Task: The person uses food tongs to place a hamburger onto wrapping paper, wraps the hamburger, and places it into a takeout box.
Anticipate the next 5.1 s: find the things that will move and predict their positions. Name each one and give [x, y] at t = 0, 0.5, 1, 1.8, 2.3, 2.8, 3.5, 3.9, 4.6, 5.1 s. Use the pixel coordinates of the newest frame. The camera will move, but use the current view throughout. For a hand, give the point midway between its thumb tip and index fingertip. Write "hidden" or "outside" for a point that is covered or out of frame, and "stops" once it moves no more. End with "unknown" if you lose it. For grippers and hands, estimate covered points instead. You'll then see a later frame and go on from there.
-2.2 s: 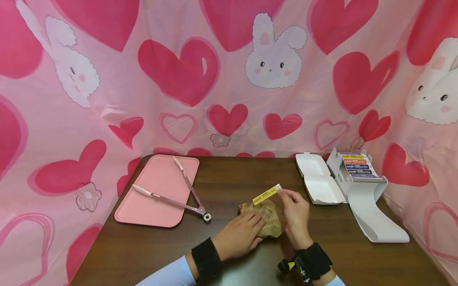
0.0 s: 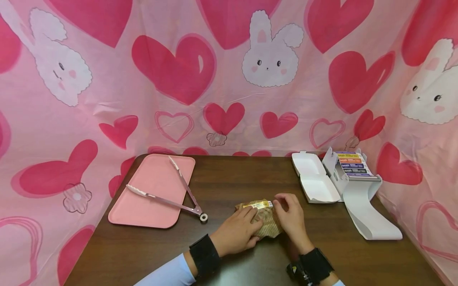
hamburger wrapped in brown paper: [259, 219] [258, 219] [258, 219] [257, 219] [257, 219] [259, 220] [256, 220] [253, 222] [251, 228] [248, 234]
yellow sticker label: [259, 205] [256, 205] [256, 206] [256, 206] [256, 206] [259, 205] [253, 205] [251, 208] [248, 213] [245, 219]
white clamshell takeout box with green print: [315, 178] [315, 178] [315, 178] [315, 178] [315, 178] [315, 178] [315, 178] [314, 185] [299, 193] [288, 197]
left hand: [258, 234] [257, 232] [257, 233] [256, 233] [257, 231] [255, 232] [250, 232] [247, 235] [245, 242] [242, 249]
right hand: [271, 204] [260, 212] [259, 212] [260, 212] [259, 212] [272, 207] [318, 207] [314, 212] [298, 224] [286, 230]

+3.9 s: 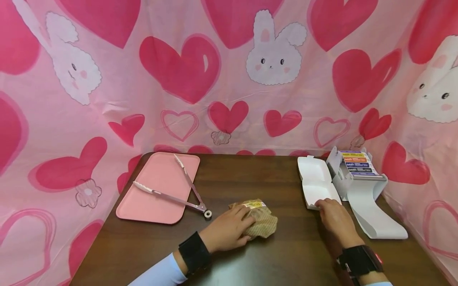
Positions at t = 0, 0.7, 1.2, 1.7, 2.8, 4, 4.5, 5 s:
hamburger wrapped in brown paper: [256, 219] [254, 225] [251, 231] [243, 238] [235, 246] [230, 246] [238, 229] [271, 205]
yellow sticker label: [254, 205] [251, 210] [248, 216] [241, 221] [236, 227] [231, 227] [240, 210] [271, 188]
white clamshell takeout box with green print: [318, 184] [302, 191] [291, 195] [277, 196] [266, 194] stops
left hand: [250, 232] [248, 238] [244, 245] [235, 253] [228, 260] [208, 239] [217, 219] [249, 193]
right hand: [317, 211] [301, 222] [289, 228] [271, 230] [261, 226] [244, 239] [254, 223] [285, 200]

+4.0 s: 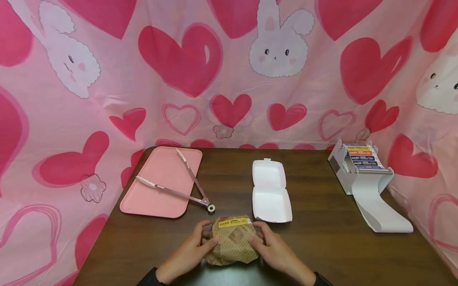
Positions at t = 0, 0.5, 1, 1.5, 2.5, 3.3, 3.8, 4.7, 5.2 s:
hamburger wrapped in brown paper: [233, 241] [241, 224] [273, 200] [274, 201] [273, 207] stops
yellow sticker label: [234, 222] [242, 205] [274, 183] [275, 185] [273, 191] [271, 193] stops
left hand: [211, 233] [220, 214] [252, 188] [256, 190] [253, 199] [256, 204] [255, 205] [256, 207] [253, 202]
right hand: [247, 234] [257, 218] [288, 195] [289, 196] [289, 204] [282, 209] [282, 210] [279, 209] [291, 215]

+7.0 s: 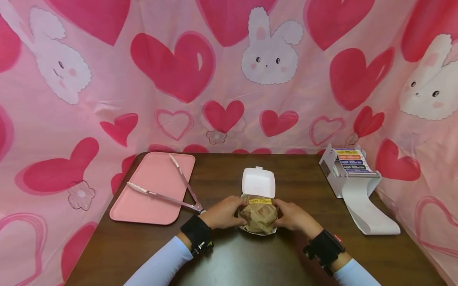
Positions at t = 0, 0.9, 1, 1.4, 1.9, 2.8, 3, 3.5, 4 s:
hamburger wrapped in brown paper: [259, 214] [260, 214] [261, 215] [262, 215] [262, 215] [262, 221] [262, 224] [261, 221] [257, 216]
white clamshell takeout box with green print: [258, 199] [260, 198] [261, 199] [261, 199] [261, 199] [262, 210] [262, 211] stops
left hand: [244, 217] [240, 216] [240, 217] [238, 192] [245, 175] [251, 203] [250, 214] [246, 207] [241, 204]
right hand: [269, 217] [273, 219] [274, 218] [280, 190] [274, 178] [271, 206] [271, 213] [270, 209] [269, 205]

